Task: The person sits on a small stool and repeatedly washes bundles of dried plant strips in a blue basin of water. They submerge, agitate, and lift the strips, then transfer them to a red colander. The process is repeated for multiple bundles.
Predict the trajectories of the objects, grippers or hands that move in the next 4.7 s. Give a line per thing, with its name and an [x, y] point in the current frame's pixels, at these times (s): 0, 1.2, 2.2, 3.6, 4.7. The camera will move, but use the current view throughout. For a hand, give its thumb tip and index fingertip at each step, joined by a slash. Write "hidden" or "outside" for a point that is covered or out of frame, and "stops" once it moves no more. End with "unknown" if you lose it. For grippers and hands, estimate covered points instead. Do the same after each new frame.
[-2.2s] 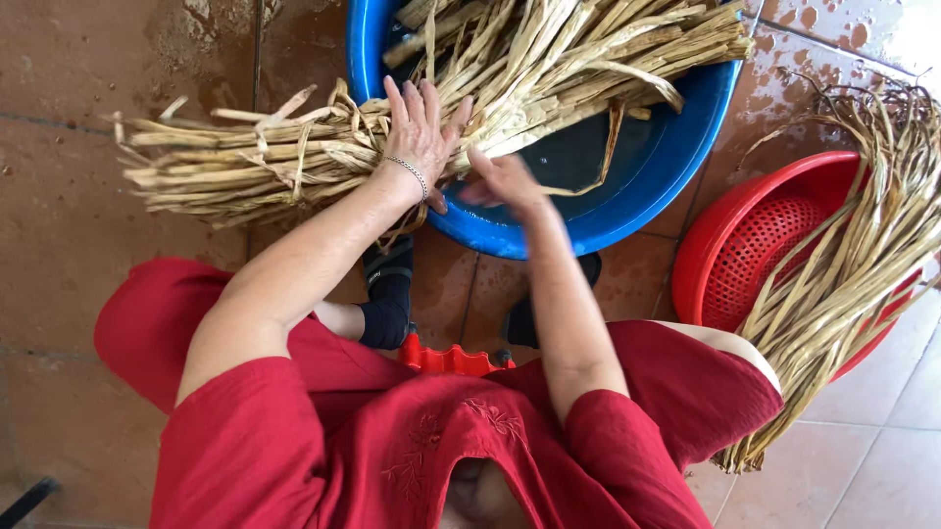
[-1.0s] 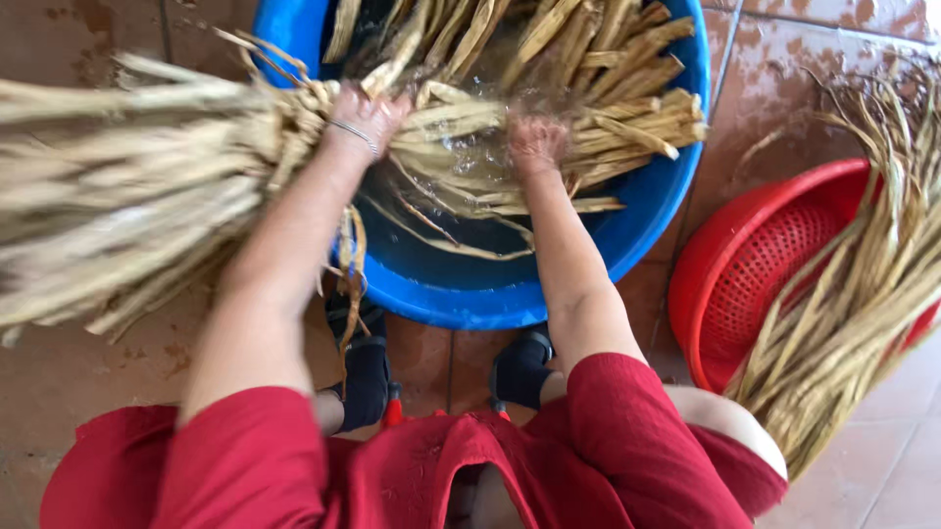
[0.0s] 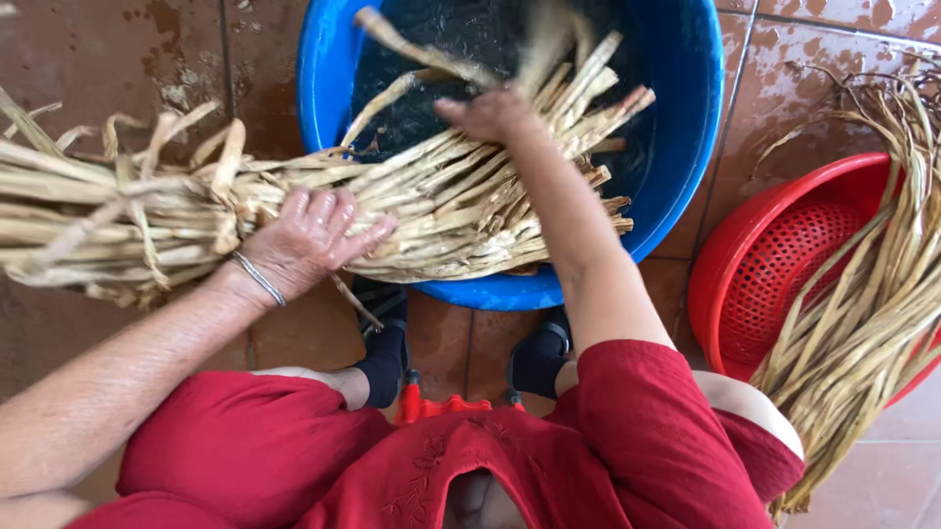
thick bundle of dried plant strips: [316, 206] [341, 157] [368, 126] [377, 129] [425, 106]
left hand: [351, 234]/[394, 213] [446, 267]/[485, 185] [501, 117]/[474, 106] [492, 130]/[484, 110] [422, 62]/[386, 43]
right hand: [434, 100]/[473, 105] [477, 260]/[496, 207] [521, 86]/[528, 100] [509, 159]/[515, 151] outside

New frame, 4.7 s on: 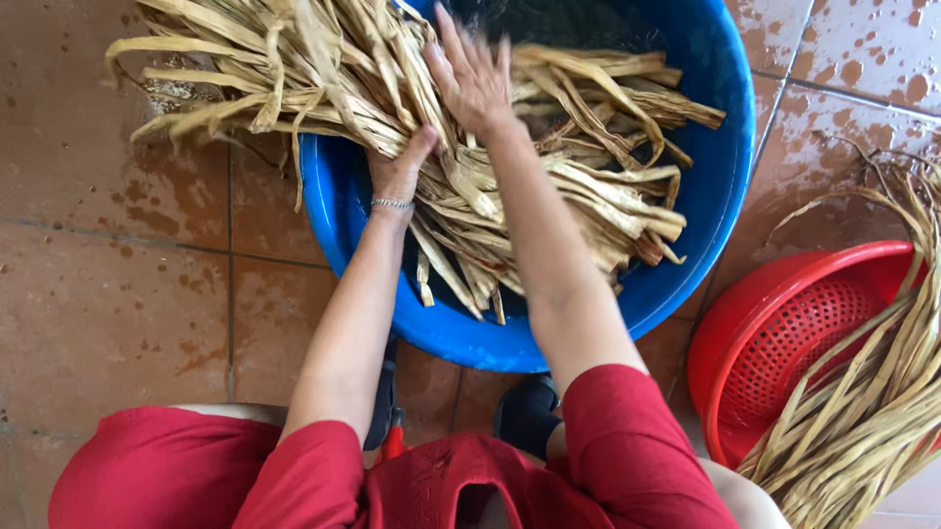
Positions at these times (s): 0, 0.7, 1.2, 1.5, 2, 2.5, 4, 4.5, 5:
thick bundle of dried plant strips: [434, 147] [472, 182] [472, 192] [480, 181] [494, 193] [489, 196] [545, 216] [554, 202] [553, 204]
left hand: [434, 106]/[399, 77] [463, 141]/[442, 143] [441, 106]/[391, 78] [457, 89]/[438, 79] [472, 136]/[442, 121] [454, 96]/[413, 83] [407, 106]/[438, 89] [424, 111]/[452, 93] [417, 106]/[444, 83]
right hand: [405, 28]/outside [471, 164]/[492, 124] [500, 177]/[522, 155] [499, 188]/[527, 193] [332, 150]/outside [464, 117]/[471, 52] [415, 109]/[423, 83] [413, 69]/[456, 21] [388, 100]/[422, 66]

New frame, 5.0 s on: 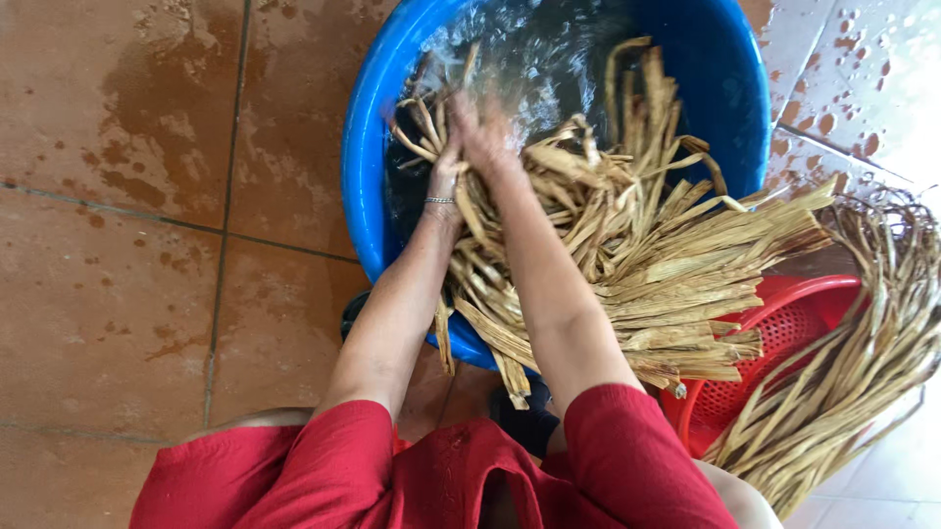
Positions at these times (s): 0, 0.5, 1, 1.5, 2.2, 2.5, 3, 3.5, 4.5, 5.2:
thick bundle of dried plant strips: [566, 220] [569, 223] [566, 225] [575, 225] [530, 226] [506, 248] [496, 239] [517, 228] [516, 221] [505, 256]
left hand: [448, 109]/[470, 87] [429, 114]/[461, 88] [426, 98]/[474, 86] [487, 98]/[486, 108] [497, 120]/[453, 105] [477, 114]/[486, 115] [476, 115]/[488, 117] [489, 111]/[457, 102] [452, 90]/[442, 94] [471, 142]/[484, 122]
right hand: [421, 99]/[452, 67] [415, 137]/[457, 78] [426, 170]/[431, 134] [477, 70]/[471, 104] [532, 123]/[567, 105] [469, 144]/[508, 97] [489, 100]/[508, 117] [540, 95]/[548, 93] [613, 74]/[614, 86] [456, 187]/[474, 160]

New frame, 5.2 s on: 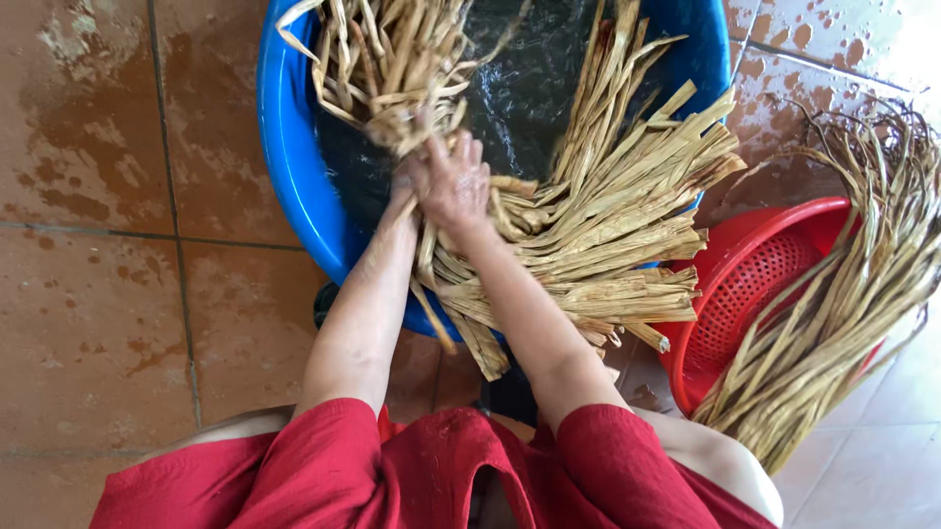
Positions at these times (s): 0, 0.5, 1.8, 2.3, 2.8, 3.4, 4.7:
thick bundle of dried plant strips: [470, 220] [478, 182] [464, 155] [376, 128] [288, 101] [251, 120] [347, 133]
left hand: [416, 103]/[430, 80] [412, 65]/[395, 79] [419, 72]/[403, 20] unknown
right hand: [406, 154]/[423, 122] [562, 49]/[559, 59] unknown

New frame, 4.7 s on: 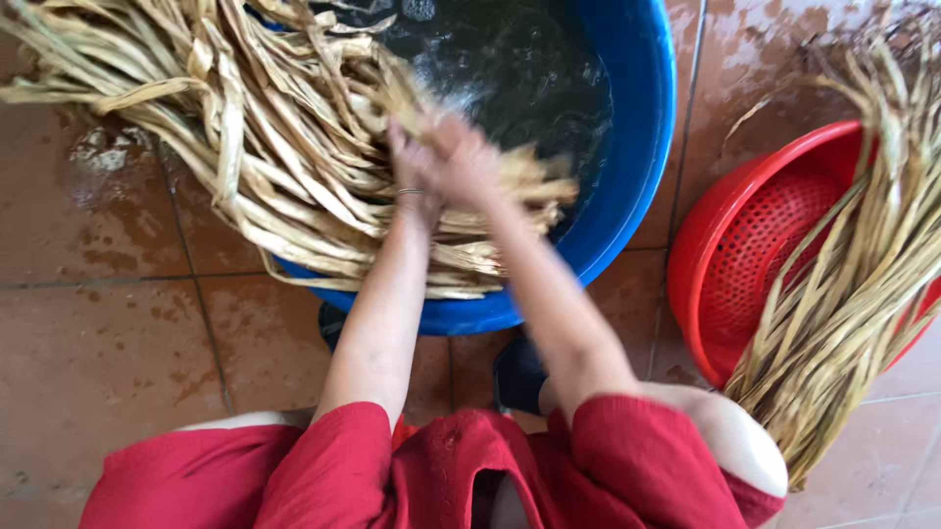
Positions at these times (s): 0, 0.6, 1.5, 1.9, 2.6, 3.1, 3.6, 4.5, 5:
thick bundle of dried plant strips: [309, 147] [322, 163] [318, 158] [312, 161] [324, 168] [321, 170] [316, 171] [314, 160] [316, 162]
left hand: [393, 111]/[449, 92] [402, 144]/[419, 141] [385, 120]/[425, 100] [406, 116]/[434, 124] [409, 121]/[445, 127] [398, 119]/[432, 101] [377, 90]/[411, 86] [476, 118]/[480, 122] [483, 131]/[480, 128]
right hand: [399, 151]/[417, 107] [478, 69]/[494, 50] [408, 150]/[424, 112] [435, 111]/[442, 134] [436, 168]/[460, 130] [432, 160]/[461, 111] [471, 178]/[482, 167] [441, 178]/[468, 135] [496, 133]/[497, 142]

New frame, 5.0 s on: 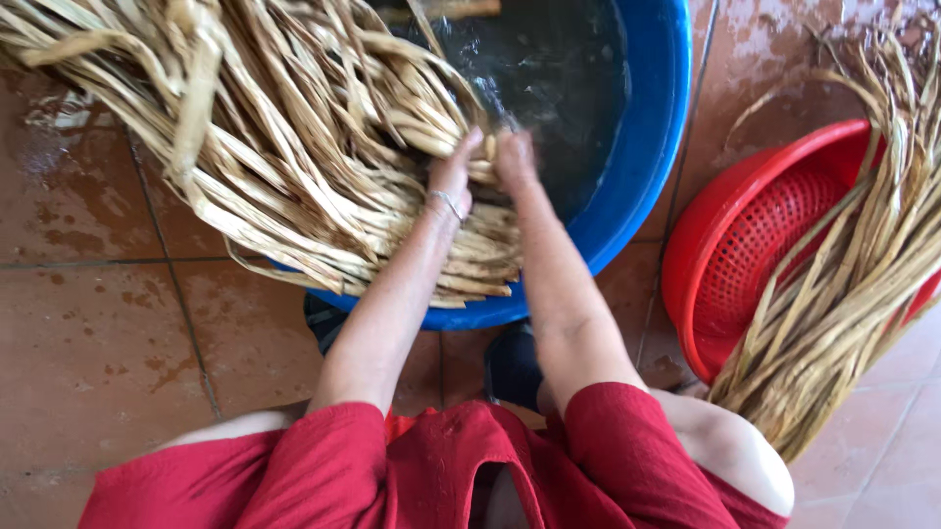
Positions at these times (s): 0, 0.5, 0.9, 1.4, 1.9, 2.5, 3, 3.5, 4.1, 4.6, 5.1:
thick bundle of dried plant strips: [301, 140] [285, 106] [291, 113] [318, 111] [333, 110] [323, 74] [398, 64] [388, 64] [464, 118] [474, 113] [420, 128]
left hand: [482, 114]/[478, 110] [386, 65]/[384, 104] [338, 52]/[394, 36] [377, 78]/[411, 109] [426, 161]/[407, 150] [288, 82]/[169, 69] [460, 107]/[348, 20] [405, 87]/[369, 67] [460, 15]/outside [422, 10]/outside [350, 69]/[326, 52]

